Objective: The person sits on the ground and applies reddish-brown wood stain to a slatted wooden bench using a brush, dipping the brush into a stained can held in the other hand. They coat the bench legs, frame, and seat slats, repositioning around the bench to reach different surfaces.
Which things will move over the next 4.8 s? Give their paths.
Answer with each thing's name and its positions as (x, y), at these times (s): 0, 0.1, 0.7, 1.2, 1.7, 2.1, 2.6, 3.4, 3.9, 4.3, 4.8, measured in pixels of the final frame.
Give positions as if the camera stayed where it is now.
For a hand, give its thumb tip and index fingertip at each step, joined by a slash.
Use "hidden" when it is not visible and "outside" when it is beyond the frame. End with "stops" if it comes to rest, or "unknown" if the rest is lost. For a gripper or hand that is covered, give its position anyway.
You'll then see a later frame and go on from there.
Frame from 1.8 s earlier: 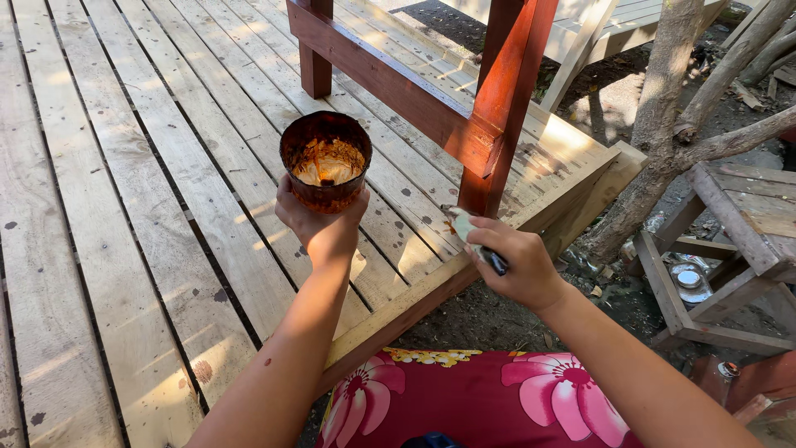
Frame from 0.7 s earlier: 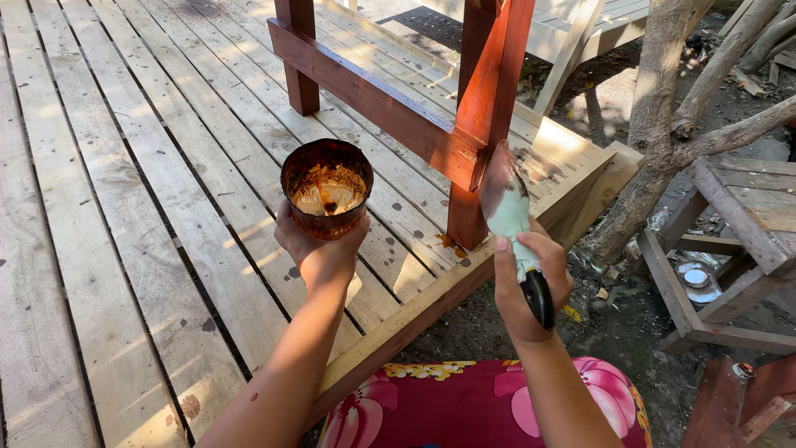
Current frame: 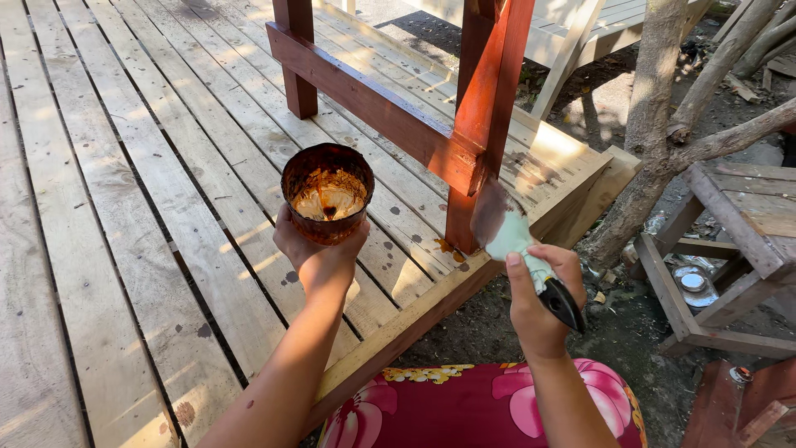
stained metal can: (327, 192) (325, 191) (324, 190) (325, 190) (327, 190) (347, 192) (352, 198) (350, 197) (358, 199) (351, 193) (357, 197)
cloth-wrapped paintbrush with black handle: (522, 253) (533, 217) (499, 264) (519, 253) (605, 213) (570, 175) (575, 149) (516, 211) (508, 217) (594, 131) (531, 185)
left hand: (365, 219)/(288, 202) (364, 221)/(287, 201) (361, 220)/(287, 201) (362, 221)/(287, 202) (363, 219)/(289, 198) (373, 228)/(300, 193) (375, 230)/(306, 200) (374, 230)/(301, 200) (379, 232)/(307, 199) stops
right hand: (512, 248)/(532, 244) (515, 238)/(535, 233) (490, 264)/(508, 256) (508, 265)/(522, 261) (607, 216)/(637, 210) (558, 164)/(572, 164) (601, 100)/(589, 100) (510, 193)/(518, 192) (497, 227)/(514, 218) (566, 143)/(589, 131) (512, 187)/(526, 176)

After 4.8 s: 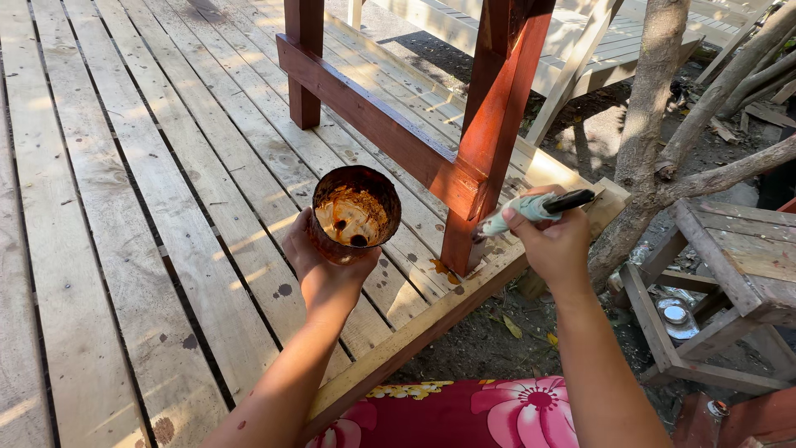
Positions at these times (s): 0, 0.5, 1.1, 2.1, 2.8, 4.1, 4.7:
stained metal can: (354, 212) (349, 213) (353, 211) (354, 208) (326, 219) (375, 276) (364, 259)
cloth-wrapped paintbrush with black handle: (527, 212) (529, 275) (553, 170) (591, 64) (535, 213) (383, 303) (431, 274)
left hand: (375, 248)/(306, 210) (371, 246)/(306, 209) (372, 244)/(306, 209) (372, 240)/(307, 206) (341, 266)/(280, 212) (375, 316)/(351, 234) (360, 309)/(330, 236)
right hand: (508, 213)/(523, 202) (517, 265)/(539, 264) (555, 167)/(573, 165) (598, 65)/(618, 64) (531, 216)/(548, 212) (400, 320)/(359, 306) (445, 310)/(416, 289)

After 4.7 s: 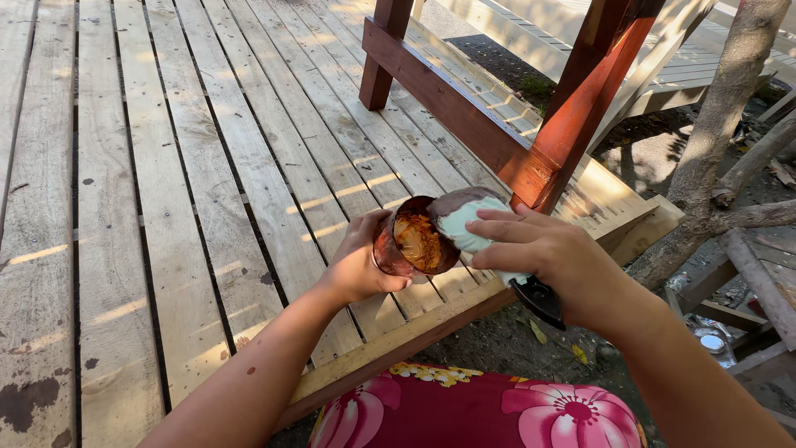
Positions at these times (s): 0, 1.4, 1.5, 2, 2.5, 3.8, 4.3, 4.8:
stained metal can: (415, 236) (388, 213) (391, 215) (398, 217) (390, 216) (396, 232) (398, 231) (395, 223)
cloth-wrapped paintbrush with black handle: (495, 249) (546, 248) (547, 247) (568, 245) (480, 162) (377, 70) (371, 68) (461, 143)
left hand: (406, 282)/(387, 210) (390, 256)/(351, 195) (392, 258)/(353, 197) (395, 257)/(357, 198) (390, 256)/(351, 198) (396, 271)/(348, 207) (397, 267)/(354, 206) (388, 263)/(350, 202)
right hand: (504, 284)/(479, 261) (550, 275)/(533, 267) (553, 273)/(536, 263) (578, 272)/(551, 263) (483, 186)/(466, 183) (384, 93)/(377, 97) (378, 96)/(367, 94) (469, 159)/(453, 166)

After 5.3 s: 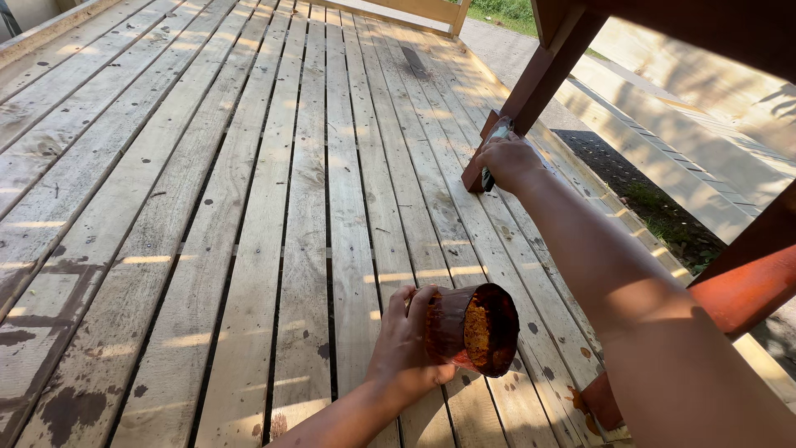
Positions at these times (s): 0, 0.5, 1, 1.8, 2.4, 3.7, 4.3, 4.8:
stained metal can: (473, 329) (465, 313) (463, 308) (460, 305) (456, 303) (478, 337) stops
cloth-wrapped paintbrush with black handle: (495, 149) (603, 287) (666, 429) (669, 406) (551, 251) (595, 427) outside outside
left hand: (450, 370)/(430, 286) (446, 356)/(424, 280) (444, 348)/(424, 276) (446, 348)/(421, 273) (442, 345)/(419, 273) (467, 390)/(457, 303) (466, 392)/(457, 311) (469, 391)/(458, 310)
right hand: (498, 165)/(477, 170) (616, 324)/(587, 307) outside/(637, 444) outside/(647, 432) (547, 276)/(541, 279) outside/(583, 423) (621, 442)/(647, 441) (639, 442)/(666, 445)

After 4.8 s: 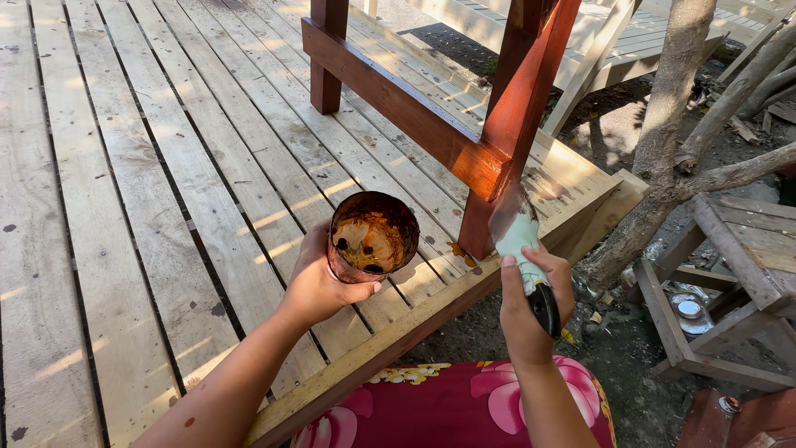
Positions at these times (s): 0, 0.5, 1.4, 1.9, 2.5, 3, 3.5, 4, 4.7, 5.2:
stained metal can: (372, 238) (371, 235) (375, 231) (372, 231) (373, 221) (339, 208) (350, 207) (354, 214) (355, 211) (354, 219)
cloth-wrapped paintbrush with black handle: (524, 255) (492, 262) (502, 252) (477, 176) (504, 205) (385, 112) (461, 194) (384, 110) (403, 124) (320, 71)
left hand: (377, 285)/(346, 225) (376, 283)/(345, 221) (379, 281)/(341, 216) (376, 280)/(334, 215) (380, 269)/(331, 212) (358, 246)/(297, 200) (365, 249)/(303, 202) (369, 252)/(306, 206) (367, 253)/(302, 206) (361, 261)/(298, 206)
right hand: (501, 258)/(517, 250) (482, 273)/(492, 264) (493, 269)/(502, 254) (471, 192)/(486, 182) (494, 215)/(507, 203) (377, 124)/(380, 112) (461, 233)/(443, 215) (391, 134)/(386, 141) (410, 146)/(404, 156) (336, 98)/(320, 104)

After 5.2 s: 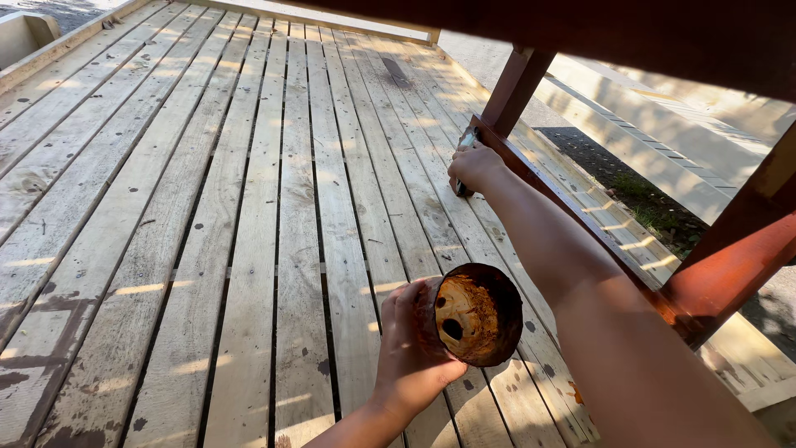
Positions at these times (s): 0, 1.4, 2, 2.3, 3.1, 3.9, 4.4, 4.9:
stained metal can: (470, 315) (465, 308) (457, 306) (456, 304) (440, 376) outside hidden outside
cloth-wrapped paintbrush with black handle: (465, 157) (547, 206) (617, 370) (624, 374) (605, 416) hidden hidden hidden
left hand: (463, 361)/(421, 283) (457, 350)/(419, 281) (462, 352)/(415, 281) (461, 353)/(415, 279) (458, 415)/(441, 332) outside unknown
right hand: (472, 183)/(455, 184) (557, 234)/(537, 235) (641, 432)/(612, 415) (630, 420)/(606, 407) outside unknown

